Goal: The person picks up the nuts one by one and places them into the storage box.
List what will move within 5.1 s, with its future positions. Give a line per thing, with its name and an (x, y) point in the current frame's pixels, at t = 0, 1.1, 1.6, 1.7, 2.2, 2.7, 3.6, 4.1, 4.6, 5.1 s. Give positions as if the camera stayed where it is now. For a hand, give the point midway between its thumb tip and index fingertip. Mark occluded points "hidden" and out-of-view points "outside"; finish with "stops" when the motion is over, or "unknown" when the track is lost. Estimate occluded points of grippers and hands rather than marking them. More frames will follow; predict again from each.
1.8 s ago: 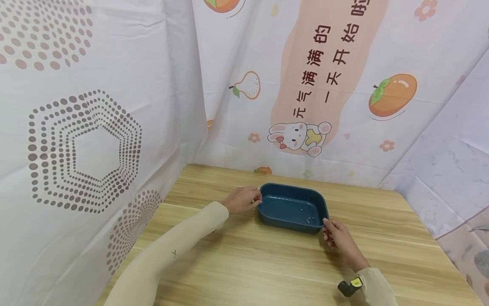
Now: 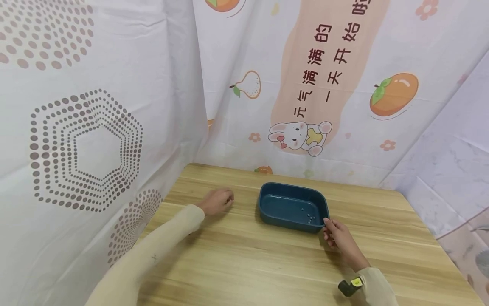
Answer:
left hand: (230, 204) (222, 208) (224, 209) (224, 208) (224, 208) (224, 207) (226, 204) (230, 201) (236, 199) (241, 199)

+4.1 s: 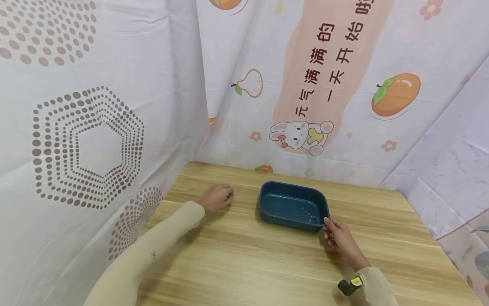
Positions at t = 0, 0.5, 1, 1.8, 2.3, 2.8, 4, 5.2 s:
left hand: (230, 200) (236, 198) (242, 198) (253, 198) (257, 201) (259, 201) (260, 202) (230, 205)

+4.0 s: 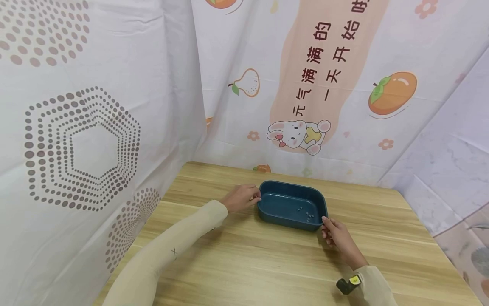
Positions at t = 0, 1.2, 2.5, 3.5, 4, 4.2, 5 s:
left hand: (258, 202) (228, 205) (226, 207) (224, 206) (226, 206) (226, 206) (231, 201)

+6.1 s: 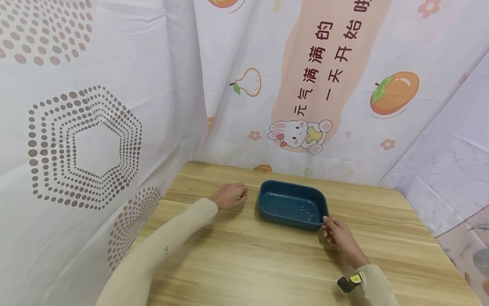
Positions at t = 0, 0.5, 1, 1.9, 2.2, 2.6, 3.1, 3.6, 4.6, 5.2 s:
left hand: (244, 199) (253, 199) (257, 198) (260, 200) (260, 201) (260, 201) (260, 201) (251, 199) (214, 206) (215, 205)

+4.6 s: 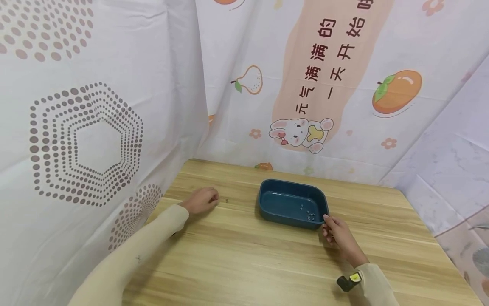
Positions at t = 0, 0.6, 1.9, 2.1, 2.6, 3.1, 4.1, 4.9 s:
left hand: (215, 203) (216, 203) (223, 205) (221, 205) (220, 203) (219, 202) (225, 198) (235, 196)

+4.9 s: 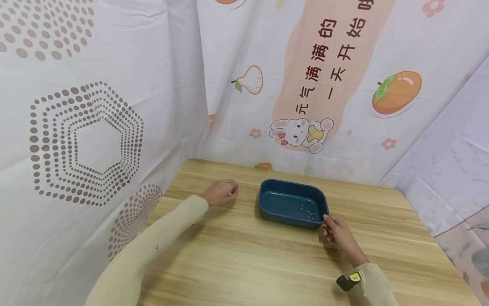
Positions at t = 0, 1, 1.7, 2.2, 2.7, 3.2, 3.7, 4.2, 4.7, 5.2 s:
left hand: (235, 196) (247, 197) (254, 198) (256, 196) (259, 197) (260, 198) (255, 196) (237, 200) (225, 207) (224, 207)

